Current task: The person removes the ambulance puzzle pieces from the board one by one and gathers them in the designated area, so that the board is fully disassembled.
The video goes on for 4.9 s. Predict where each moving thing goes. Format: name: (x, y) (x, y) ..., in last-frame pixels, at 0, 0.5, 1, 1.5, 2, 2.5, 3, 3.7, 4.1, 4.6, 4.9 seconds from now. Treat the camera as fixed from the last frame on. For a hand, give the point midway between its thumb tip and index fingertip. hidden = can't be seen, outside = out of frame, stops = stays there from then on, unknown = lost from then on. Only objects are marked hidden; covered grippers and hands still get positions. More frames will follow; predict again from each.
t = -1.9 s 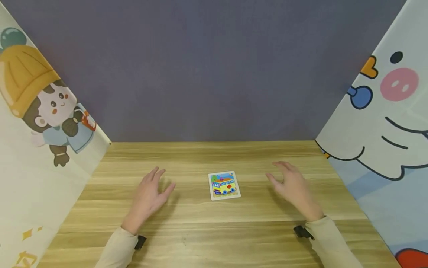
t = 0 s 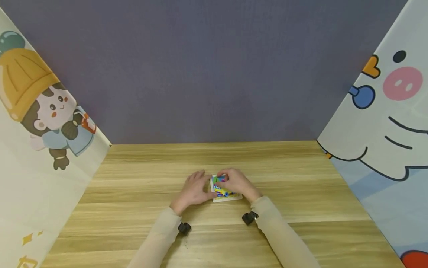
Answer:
green tree puzzle piece: (216, 180) (216, 180) (217, 180) (216, 179) (215, 178) (216, 179) (215, 180) (222, 178) (235, 177) (250, 173) (256, 172)
right hand: (217, 182) (216, 183) (217, 183) (216, 180) (219, 177) (219, 177) (219, 177) (228, 175) (239, 173) (256, 170) (262, 169)

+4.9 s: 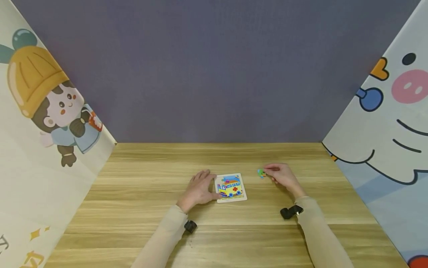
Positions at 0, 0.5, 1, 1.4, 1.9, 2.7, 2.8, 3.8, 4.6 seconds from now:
right hand: (266, 170) (267, 170) (267, 169) (257, 169) (232, 175) (223, 182) (224, 182) (223, 182) (230, 177)

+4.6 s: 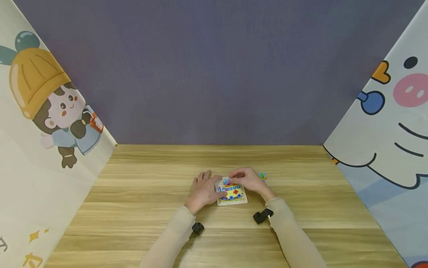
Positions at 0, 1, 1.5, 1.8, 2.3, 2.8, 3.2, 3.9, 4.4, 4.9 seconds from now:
blue and red puzzle piece: (227, 182) (229, 180) (236, 181) (245, 178) (263, 174) (274, 176) (272, 176) (273, 176) (273, 177) hidden
right hand: (231, 180) (231, 177) (241, 178) (251, 175) (270, 171) (282, 174) (280, 176) (279, 178) (279, 173) (254, 177)

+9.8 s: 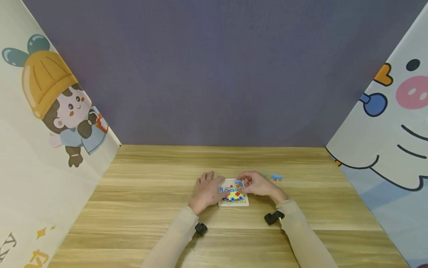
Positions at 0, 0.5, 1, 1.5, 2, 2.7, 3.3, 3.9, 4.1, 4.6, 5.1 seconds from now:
blue corner puzzle piece: (239, 183) (240, 183) (240, 183) (239, 182) (244, 182) (267, 175) (281, 175) (288, 176) stops
right hand: (239, 187) (240, 186) (240, 186) (240, 186) (245, 185) (270, 178) (283, 177) (289, 178) stops

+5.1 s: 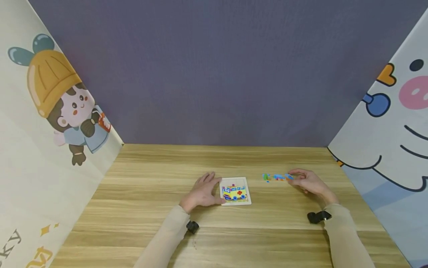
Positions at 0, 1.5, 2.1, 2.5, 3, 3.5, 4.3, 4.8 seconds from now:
ambulance windshield puzzle piece: (227, 190) (227, 190) (227, 190) (227, 190) (228, 190) (227, 190) (233, 190) (236, 188)
right hand: (291, 178) (245, 184) (231, 190) (230, 192) (230, 192) (231, 189) (236, 187) (241, 186)

